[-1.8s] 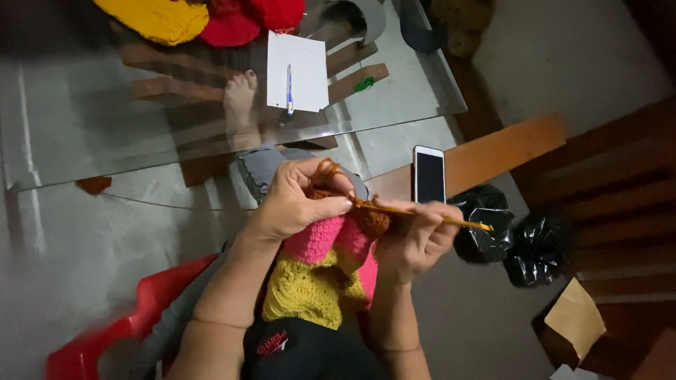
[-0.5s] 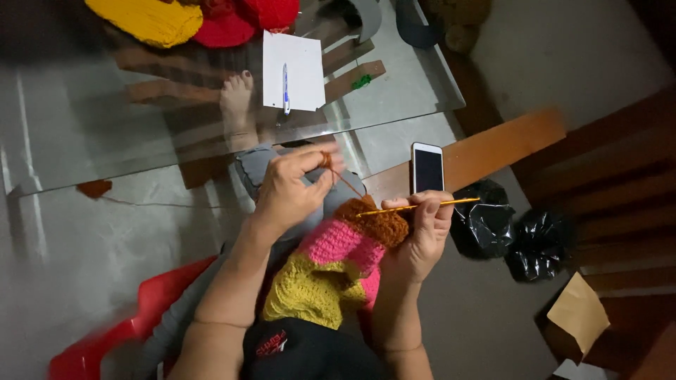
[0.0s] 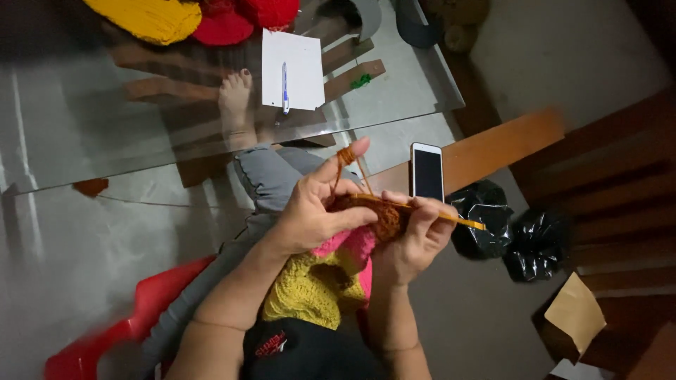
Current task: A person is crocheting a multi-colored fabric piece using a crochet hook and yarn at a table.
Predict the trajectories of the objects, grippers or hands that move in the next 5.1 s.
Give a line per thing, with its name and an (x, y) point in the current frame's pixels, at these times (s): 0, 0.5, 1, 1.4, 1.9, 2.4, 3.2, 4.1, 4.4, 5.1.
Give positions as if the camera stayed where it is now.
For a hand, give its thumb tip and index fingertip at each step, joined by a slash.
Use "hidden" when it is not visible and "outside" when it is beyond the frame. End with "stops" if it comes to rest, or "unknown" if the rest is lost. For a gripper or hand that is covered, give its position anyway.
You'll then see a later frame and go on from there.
orange metal crochet hook: (418, 211) (383, 206) (422, 210) (394, 205) (399, 208) (422, 216) (364, 185) (279, 36) (274, 21) (262, 43)
yellow, pink and brown crocheted fabric: (324, 262) (319, 260) (322, 258) (323, 261) (321, 260) (319, 261) (290, 248) (213, 139) (209, 106) (182, 96)
left hand: (376, 227)/(365, 141) (361, 196)/(355, 138) (353, 200)/(349, 167) (365, 199)/(330, 123) (361, 203)/(325, 121) (354, 216)/(351, 135) (286, 176)/(265, 128) (215, 59)/outside (224, 24)/outside (211, 41)/(193, 1)
right hand: (432, 209)/(417, 203) (374, 202)/(373, 196) (437, 212)/(423, 208) (386, 197)/(387, 196) (401, 208)/(398, 202) (433, 225)/(423, 216) (376, 179)/(373, 184) (289, 27)/(286, 35) (286, 9)/(282, 16) (263, 35)/(260, 40)

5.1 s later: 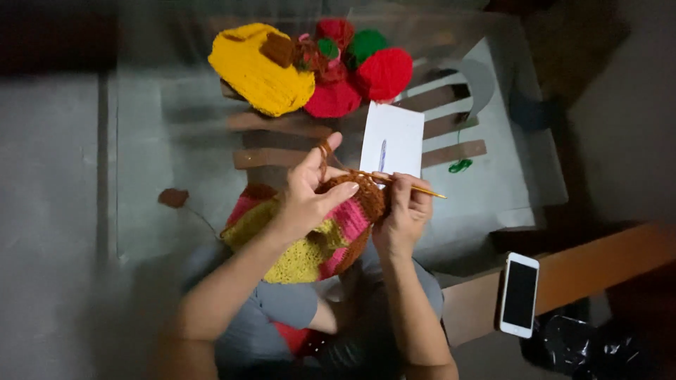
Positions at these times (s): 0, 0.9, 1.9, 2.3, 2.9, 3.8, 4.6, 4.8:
orange metal crochet hook: (399, 183) (391, 193) (380, 197) (392, 198) (389, 205) (395, 212) (391, 201) (399, 194)
yellow, pink and brown crocheted fabric: (312, 234) (313, 228) (305, 225) (306, 228) (301, 225) (298, 224) (299, 226) (310, 229)
left hand: (355, 189)/(341, 138) (331, 176)/(333, 145) (361, 200)/(335, 142) (360, 204)/(345, 152) (357, 199)/(355, 193) (345, 195)/(352, 179) (354, 203)/(358, 173) (337, 191)/(345, 177)
right hand: (404, 177)/(397, 178) (405, 187)/(396, 187) (378, 191)/(380, 191) (387, 192)/(387, 188) (380, 199)/(382, 199) (391, 205)/(387, 205) (398, 195)/(388, 197) (410, 187)/(401, 189)

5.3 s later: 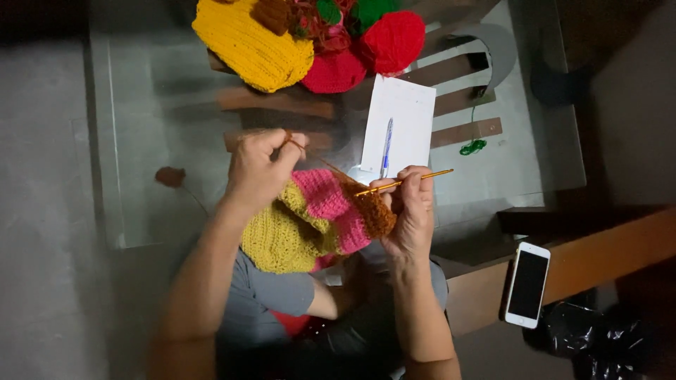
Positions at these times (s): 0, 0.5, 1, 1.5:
orange metal crochet hook: (405, 183) (409, 190) (403, 189) (398, 202)
yellow, pink and brown crocheted fabric: (313, 220) (302, 222) stops
left hand: (298, 142)/(296, 163) (364, 194)/(315, 118) (370, 200)/(317, 126) (364, 195)/(300, 120)
right hand: (417, 173)/(405, 176) (415, 183)/(407, 183) (412, 181)/(399, 180) (394, 195)/(389, 188)

